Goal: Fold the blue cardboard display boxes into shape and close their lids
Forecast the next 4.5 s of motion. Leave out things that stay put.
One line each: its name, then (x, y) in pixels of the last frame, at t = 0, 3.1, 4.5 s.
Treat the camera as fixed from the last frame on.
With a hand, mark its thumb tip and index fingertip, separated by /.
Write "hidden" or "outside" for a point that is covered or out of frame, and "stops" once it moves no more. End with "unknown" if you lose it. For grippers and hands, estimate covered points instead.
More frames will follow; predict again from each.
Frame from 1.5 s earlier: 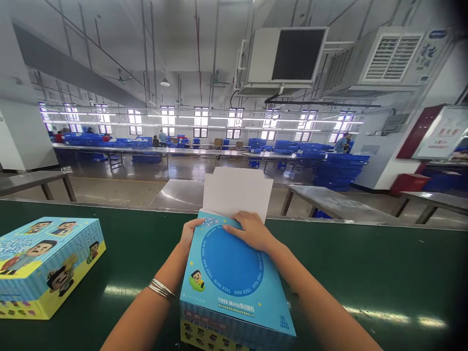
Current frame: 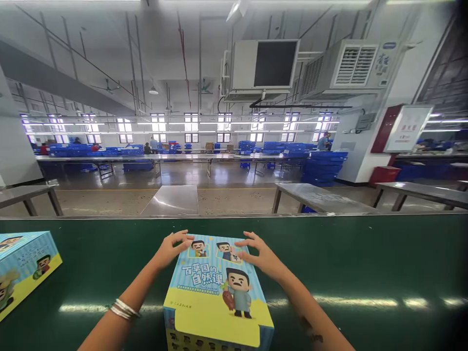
blue and yellow cardboard display box: (218, 292) (85, 286) (85, 286)
left hand: (192, 241)/(192, 244) outside/(195, 340) outside/(192, 350)
right hand: (239, 248)/(237, 248) (239, 322)/(229, 315) (256, 312)/(239, 306)

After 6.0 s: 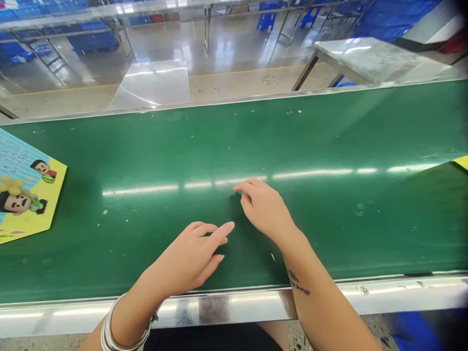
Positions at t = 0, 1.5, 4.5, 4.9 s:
blue and yellow cardboard display box: (462, 162) (462, 162) hidden (294, 177)
left hand: (220, 255)/(235, 226) (210, 261)/(230, 265) unknown

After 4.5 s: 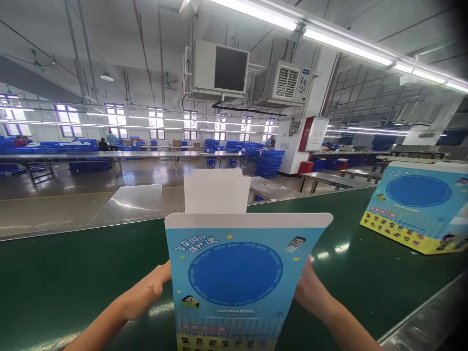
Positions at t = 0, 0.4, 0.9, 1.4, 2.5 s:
blue and yellow cardboard display box: (234, 283) (212, 282) (194, 286) (178, 294) (166, 303)
left hand: (174, 281)/(198, 281) (180, 243)/(184, 232) (172, 223)/(176, 226) (161, 232)/(163, 235) (144, 329)/(165, 294)
right hand: (288, 264)/(260, 267) (230, 245)/(240, 218) (184, 235)/(198, 232) (200, 234)/(205, 221) (189, 318)/(180, 300)

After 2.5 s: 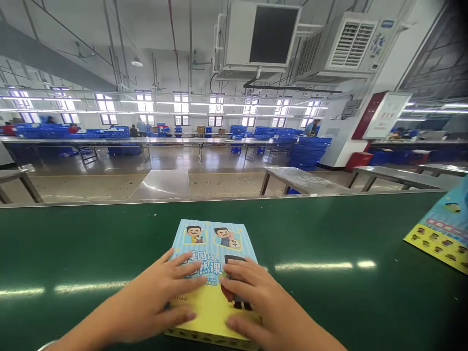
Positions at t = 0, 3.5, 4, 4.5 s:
blue and yellow cardboard display box: (212, 278) (16, 265) stops
blue and yellow cardboard display box: (442, 226) (303, 261) (276, 268) (259, 274)
left hand: (189, 295)/(206, 269) (255, 238)/(259, 250) (255, 284)/(236, 280) (211, 269)/(219, 285)

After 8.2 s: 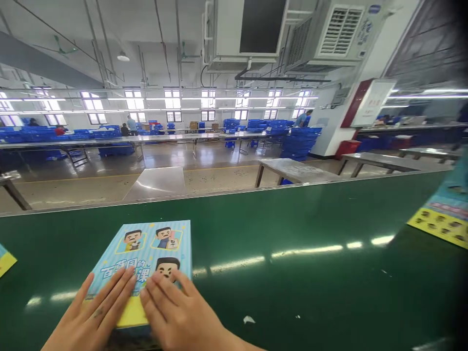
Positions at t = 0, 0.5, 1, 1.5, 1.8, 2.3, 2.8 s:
blue and yellow cardboard display box: (145, 278) (155, 250) (111, 263) stops
right hand: (150, 316)/(143, 291) (168, 287)/(170, 266) (230, 276)/(226, 277) (243, 265)/(240, 271) stops

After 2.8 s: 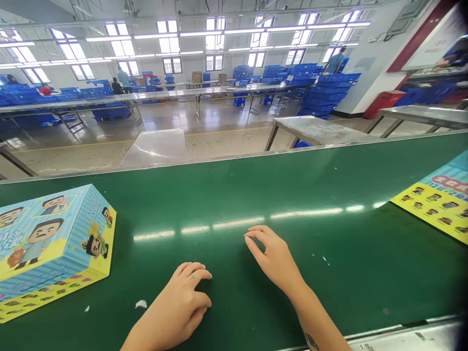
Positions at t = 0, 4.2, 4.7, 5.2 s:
blue and yellow cardboard display box: (439, 197) (301, 252) (214, 236) (198, 238)
right hand: (249, 236)/(244, 241) (307, 282)/(283, 264) (218, 187)/(224, 148) (193, 184)/(210, 172)

